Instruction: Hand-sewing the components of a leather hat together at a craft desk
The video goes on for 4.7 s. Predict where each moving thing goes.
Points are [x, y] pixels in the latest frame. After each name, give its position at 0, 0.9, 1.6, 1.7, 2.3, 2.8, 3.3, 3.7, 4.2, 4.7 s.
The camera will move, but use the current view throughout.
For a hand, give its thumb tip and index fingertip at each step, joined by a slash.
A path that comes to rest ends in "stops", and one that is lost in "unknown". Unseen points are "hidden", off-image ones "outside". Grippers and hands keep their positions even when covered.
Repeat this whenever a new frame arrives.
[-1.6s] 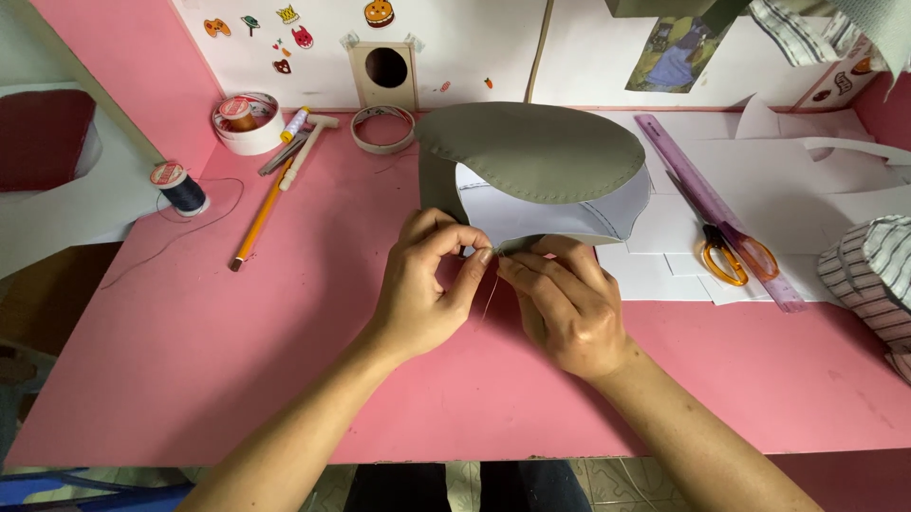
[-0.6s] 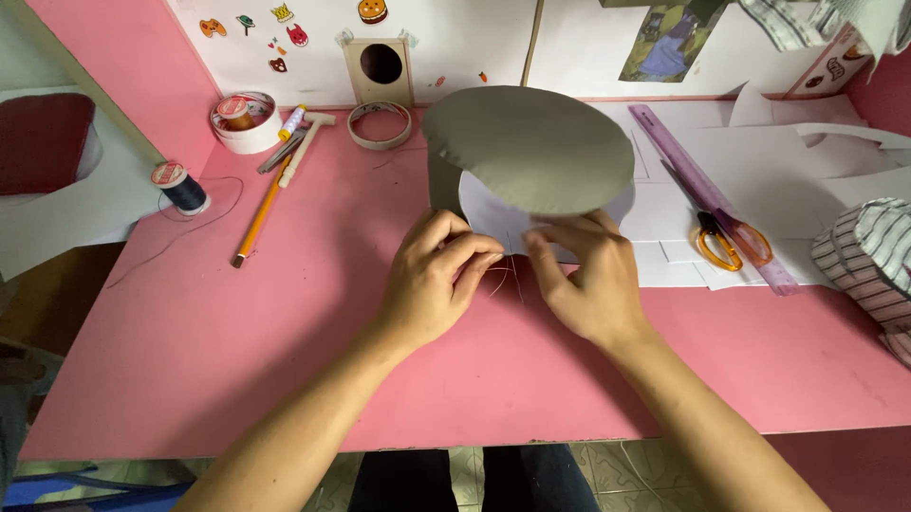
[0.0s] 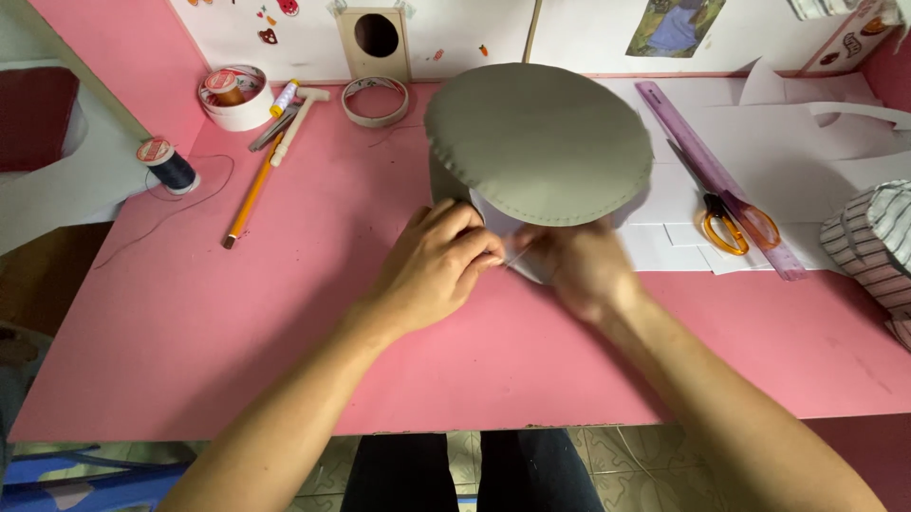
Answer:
olive leather hat with white lining: [538, 162] [537, 176] [529, 176] [529, 176] [529, 164] [533, 154] [517, 176] [519, 168] [511, 168] [512, 168]
sewing needle with thread: [518, 256] [677, 238] [583, 261] [532, 258] [514, 251] [528, 234] [476, 268] [474, 235] [459, 255] [457, 254]
left hand: [490, 258]/[487, 256] [467, 261]/[470, 266] [471, 274]/[480, 276] [471, 275]/[483, 274] [516, 277]/[508, 262] [502, 311]/[496, 319] [453, 255]/[453, 261] [459, 264]/[456, 262] [439, 257]/[447, 258] [432, 263]/[442, 258]
right hand: [541, 208]/[528, 208] [685, 239]/[695, 250] [615, 267]/[586, 263] [563, 275]/[534, 259] [524, 245]/[514, 238] [542, 234]/[524, 225] [488, 277]/[474, 268] [483, 232]/[475, 227] [459, 242]/[455, 241] [462, 242]/[457, 239]

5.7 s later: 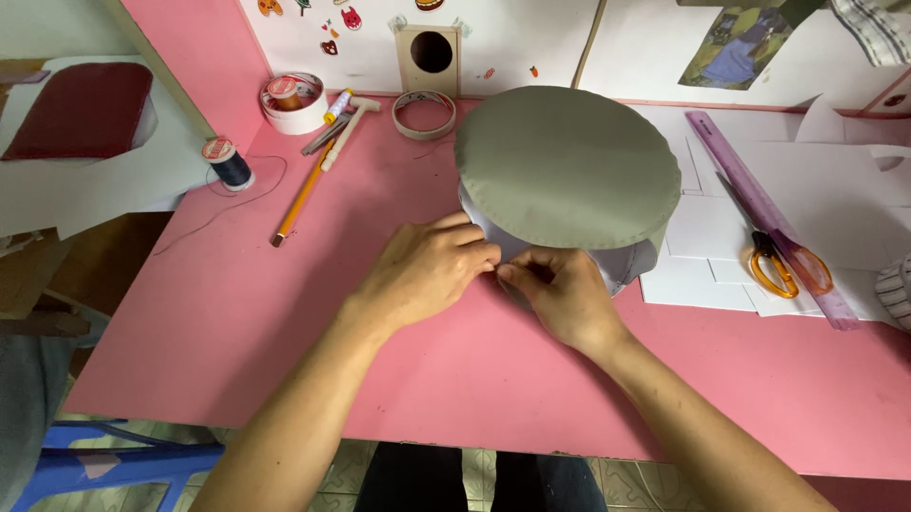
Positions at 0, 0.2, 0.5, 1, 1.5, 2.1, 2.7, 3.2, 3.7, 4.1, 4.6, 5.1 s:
olive leather hat with white lining: [567, 185] [552, 190] [550, 196] [538, 195] [540, 186] [545, 185] [544, 186] [540, 201] [555, 199] stops
sewing needle with thread: [497, 269] [506, 267] [504, 269] [497, 279] [493, 280] [482, 283] [653, 318] [556, 313] [509, 275] [506, 286] stops
left hand: [486, 265]/[479, 268] [487, 261]/[489, 256] [485, 270]/[492, 268] [490, 268]/[493, 268] [485, 264]/[482, 258] [485, 257]/[480, 252] [482, 247]/[470, 253] [482, 281]/[488, 279] [477, 291]/[489, 291] [479, 285]/[489, 290] [482, 283]/[485, 291] [484, 282]/[481, 292]
right hand: [502, 269]/[501, 273] [517, 251]/[511, 260] [509, 254]/[514, 268] [520, 260]/[520, 271] [512, 273]/[508, 263] [495, 336]/[493, 335] [663, 330]/[669, 332] [565, 311]/[555, 308] [519, 276]/[503, 270] [509, 280]/[501, 276] stops

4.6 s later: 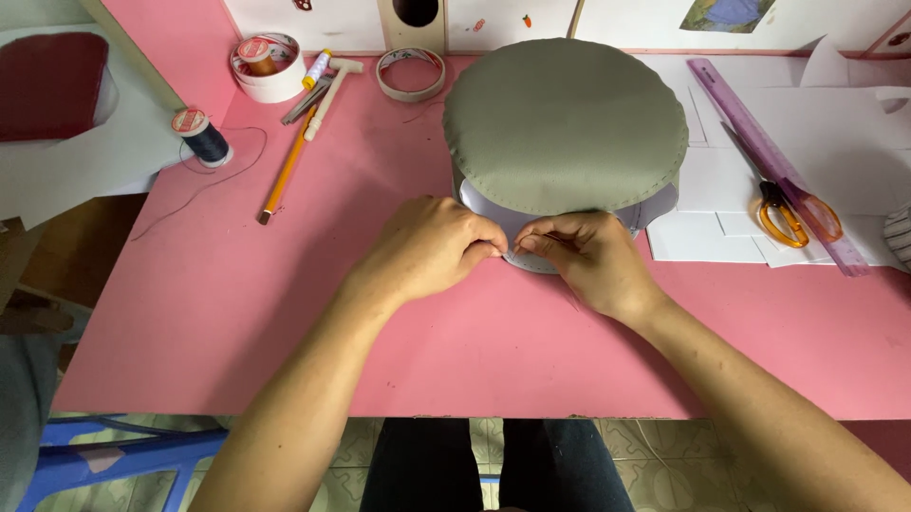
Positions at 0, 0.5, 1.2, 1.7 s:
olive leather hat with white lining: [564, 149] [569, 146] [557, 139] [563, 115]
sewing needle with thread: [514, 250] [512, 246] [535, 238] [595, 200]
left hand: [491, 244]/[495, 252] [494, 243]/[490, 253] [514, 230]/[522, 227] [521, 198]/[515, 213]
right hand: [518, 241]/[511, 239] [522, 241]/[512, 238] [537, 224]/[527, 223] [609, 202]/[600, 211]

